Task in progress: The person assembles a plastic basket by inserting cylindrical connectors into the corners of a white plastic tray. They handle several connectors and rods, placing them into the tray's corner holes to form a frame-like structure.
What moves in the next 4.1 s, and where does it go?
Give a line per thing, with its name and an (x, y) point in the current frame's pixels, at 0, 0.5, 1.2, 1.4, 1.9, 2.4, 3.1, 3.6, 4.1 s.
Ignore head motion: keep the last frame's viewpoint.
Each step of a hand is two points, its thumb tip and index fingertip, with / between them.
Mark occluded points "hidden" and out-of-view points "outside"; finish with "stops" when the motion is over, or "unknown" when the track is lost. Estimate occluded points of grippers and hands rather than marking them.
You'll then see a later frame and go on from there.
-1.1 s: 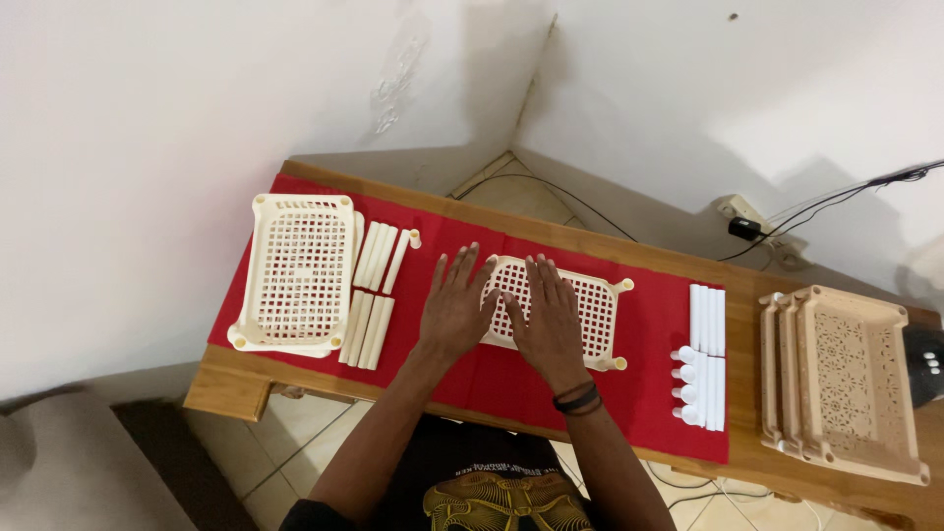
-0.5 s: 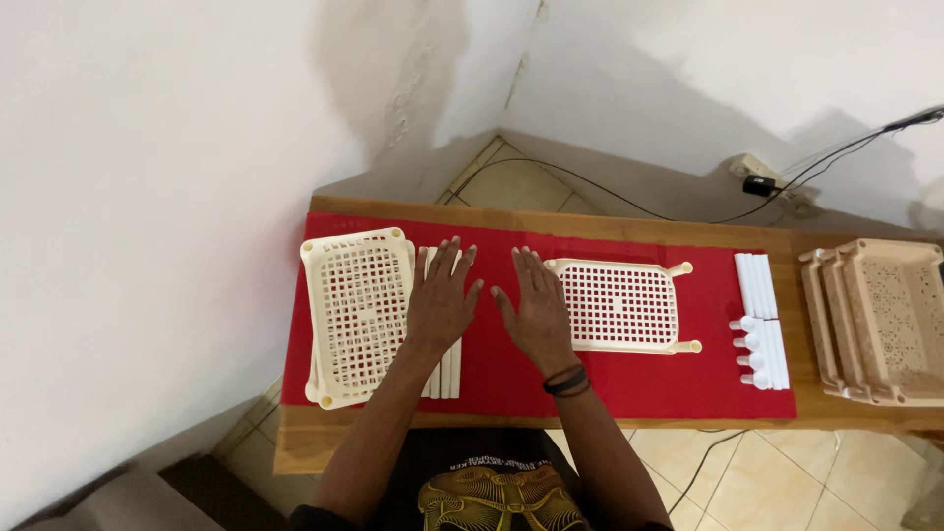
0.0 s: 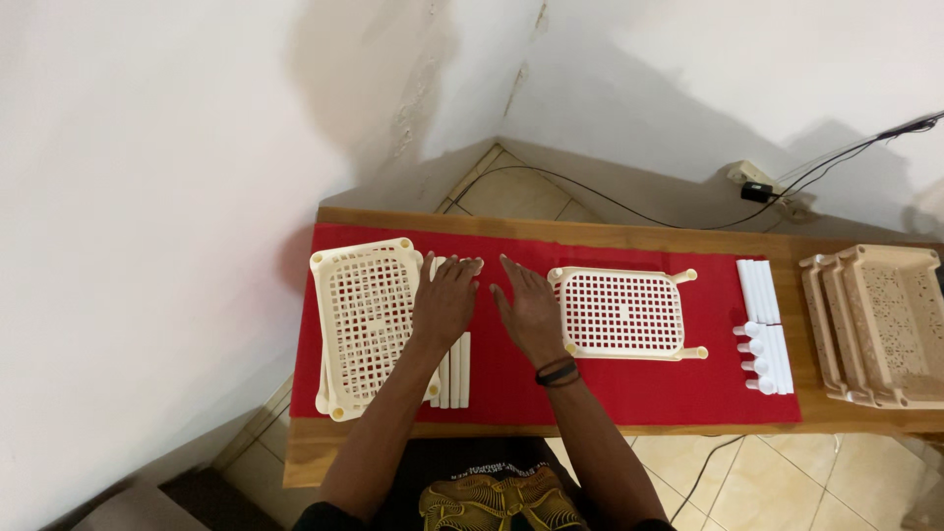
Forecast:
short cream cylindrical connector: (476, 265) (476, 265) (474, 262) (473, 259) (482, 250) (486, 264) (484, 268) (486, 267) (510, 268)
left hand: (475, 283)/(476, 259) (476, 270)/(476, 253) (478, 264)/(475, 259) (478, 262)/(475, 255) (488, 254)/(484, 239) (488, 246)/(492, 246) (479, 250)/(488, 255) (479, 250)/(491, 255) (495, 251)/(505, 253)
right hand: (492, 288)/(506, 255) (485, 277)/(490, 251) (479, 278)/(486, 262) (478, 276)/(486, 258) (485, 268)/(493, 247) (500, 275)/(491, 269) (500, 280)/(487, 277) (501, 280)/(489, 276) (516, 280)/(506, 276)

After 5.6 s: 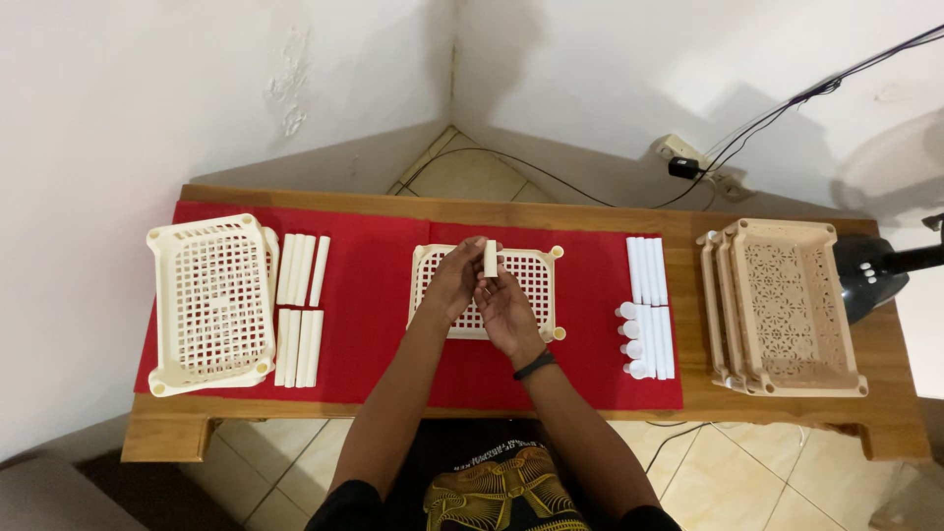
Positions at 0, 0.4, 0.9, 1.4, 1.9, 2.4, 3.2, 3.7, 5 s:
short cream cylindrical connector: (490, 258) (489, 256) (483, 261) (487, 265) (484, 261) (483, 261) (484, 264) (478, 265) (474, 279)
left hand: (480, 240)/(491, 243) (479, 245)/(491, 240) (469, 265)/(468, 263) (471, 275)/(487, 275) (468, 270)/(485, 271) (469, 270)/(482, 270) (466, 269)/(475, 268) (462, 262)/(465, 257) (467, 286)/(467, 278)
right hand: (503, 270)/(488, 267) (502, 263)/(490, 260) (497, 250)/(485, 243) (498, 244)/(486, 244) (501, 244)/(489, 239) (500, 247)/(492, 232) (503, 256)/(494, 243) (497, 270)/(489, 258) (486, 266)/(477, 254)

